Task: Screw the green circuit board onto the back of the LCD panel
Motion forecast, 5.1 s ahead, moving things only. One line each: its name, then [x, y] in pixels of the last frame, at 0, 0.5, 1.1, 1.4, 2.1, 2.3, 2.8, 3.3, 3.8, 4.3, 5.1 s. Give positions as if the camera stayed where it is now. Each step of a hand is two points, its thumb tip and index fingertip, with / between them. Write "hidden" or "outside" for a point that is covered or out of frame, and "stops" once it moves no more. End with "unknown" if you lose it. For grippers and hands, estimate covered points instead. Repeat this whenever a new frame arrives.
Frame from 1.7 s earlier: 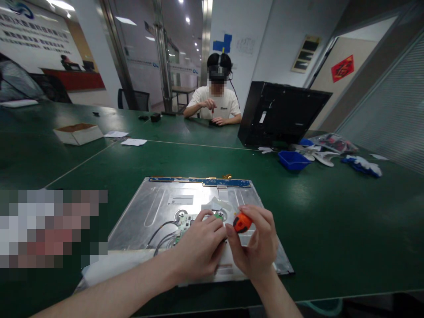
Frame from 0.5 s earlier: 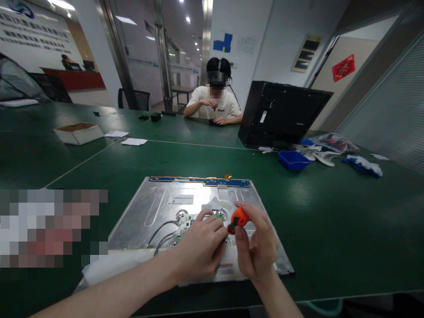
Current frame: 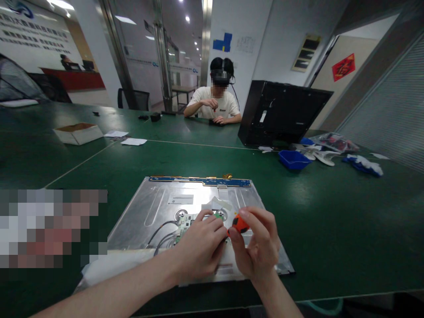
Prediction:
orange-handled screwdriver: [238, 224] [243, 229] [246, 228] [243, 226] [236, 219] [239, 218] [243, 220] [239, 219] [240, 216] [235, 215] [242, 216]
right hand: [235, 230]/[241, 214] [233, 233]/[244, 216] [234, 228]/[249, 221] [236, 232]/[248, 219] [239, 226]/[238, 207] [237, 226]/[240, 206] [238, 226]/[239, 210] [231, 221]/[230, 206] [235, 222]/[234, 203] [231, 223]/[229, 202] [234, 219]/[233, 204]

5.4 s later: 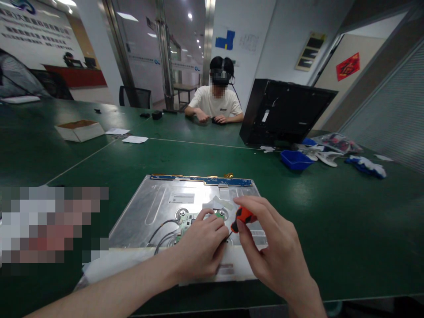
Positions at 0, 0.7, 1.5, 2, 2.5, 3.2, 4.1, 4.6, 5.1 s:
right hand: [243, 224]/[233, 204] [239, 225]/[236, 201] [235, 223]/[228, 198] [236, 224]/[228, 198] [236, 225]/[227, 197] [238, 226]/[229, 199] [239, 226]/[233, 200] [237, 225]/[233, 195] [233, 225]/[228, 197]

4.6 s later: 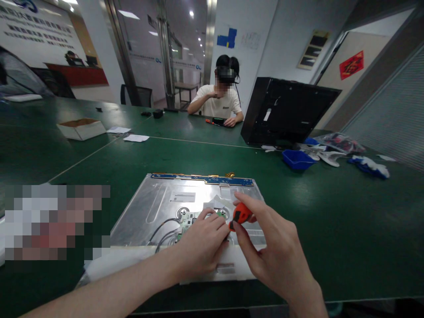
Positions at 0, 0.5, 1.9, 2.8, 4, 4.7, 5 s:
orange-handled screwdriver: [239, 216] [237, 217] [241, 216] [244, 218] [240, 218] [240, 218] [251, 218]
right hand: [239, 225]/[235, 195] [235, 225]/[230, 197] [240, 227]/[234, 196] [241, 228]/[235, 203] [239, 227]/[233, 202] [236, 226]/[233, 202] [246, 225]/[246, 201]

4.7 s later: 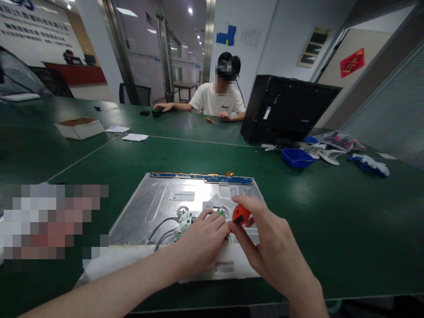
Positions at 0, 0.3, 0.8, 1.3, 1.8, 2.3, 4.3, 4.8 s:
orange-handled screwdriver: [239, 216] [250, 217] [262, 217] [275, 193] [242, 226] [257, 211] [333, 219] [306, 196]
silver LCD panel: [197, 222] [197, 222] [197, 222] [197, 222] [196, 220] [223, 216] [291, 202] [301, 199]
green circuit board: [199, 223] [199, 223] [199, 223] [199, 223] [200, 227] [229, 223] [298, 208] [303, 206]
left hand: [222, 246]/[227, 240] [227, 243]/[231, 238] [229, 250]/[233, 239] [197, 214]/[201, 197] [136, 256]/[143, 219] [174, 261]/[182, 220] [280, 245]/[265, 208] [274, 223]/[270, 202]
right hand: [235, 224]/[232, 201] [245, 224]/[244, 199] [255, 221]/[258, 195] [271, 201]/[275, 169] [237, 222]/[240, 230] [249, 207]/[252, 210] [324, 219]/[323, 218] [299, 195]/[299, 196]

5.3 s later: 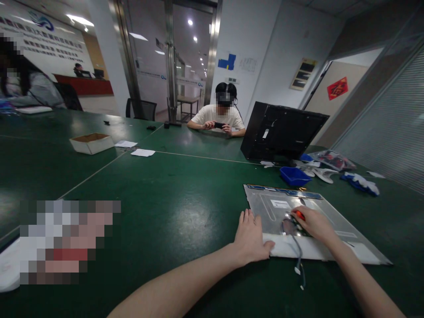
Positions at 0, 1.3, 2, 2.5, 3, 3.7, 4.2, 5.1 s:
orange-handled screwdriver: [299, 216] [317, 224] [305, 225] hidden hidden [174, 307] [182, 302] [245, 254]
silver LCD panel: [303, 220] [318, 219] [336, 219] hidden hidden [251, 251] [219, 252] [198, 249]
green circuit board: [301, 227] hidden [348, 225] hidden hidden [258, 257] [226, 256] [203, 253]
left hand: [276, 246]/[260, 218] [292, 247]/[281, 214] [291, 253]/[281, 231] [284, 271]/[278, 247] [265, 284]/[263, 259] [222, 218]/[226, 212] [196, 223]/[204, 214] [175, 217]/[187, 211]
right hand: [293, 214]/[291, 214] [309, 221]/[309, 220] [299, 223]/[306, 232] unknown

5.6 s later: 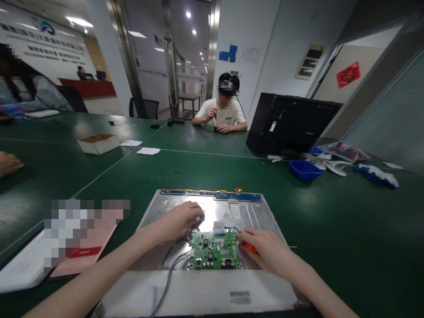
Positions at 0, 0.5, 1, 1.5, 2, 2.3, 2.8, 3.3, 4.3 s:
orange-handled screwdriver: [252, 248] [251, 231] [241, 224] [206, 216] [202, 222] [207, 222] [211, 223] [220, 209] [213, 212]
left hand: [197, 218]/[205, 221] [193, 219]/[195, 221] [186, 246]/[189, 244] [186, 246]/[191, 247] [187, 246]/[191, 247] [188, 246]/[191, 250] [184, 245]/[189, 251] [191, 221]/[193, 223] [193, 214]/[196, 213]
right hand: [245, 246]/[240, 248] [250, 231]/[238, 228] [237, 225]/[232, 227] [204, 219]/[201, 220] [197, 225]/[197, 222] [202, 224]/[202, 223] [205, 225]/[205, 223] [212, 212]/[211, 212] [207, 217]/[202, 212]

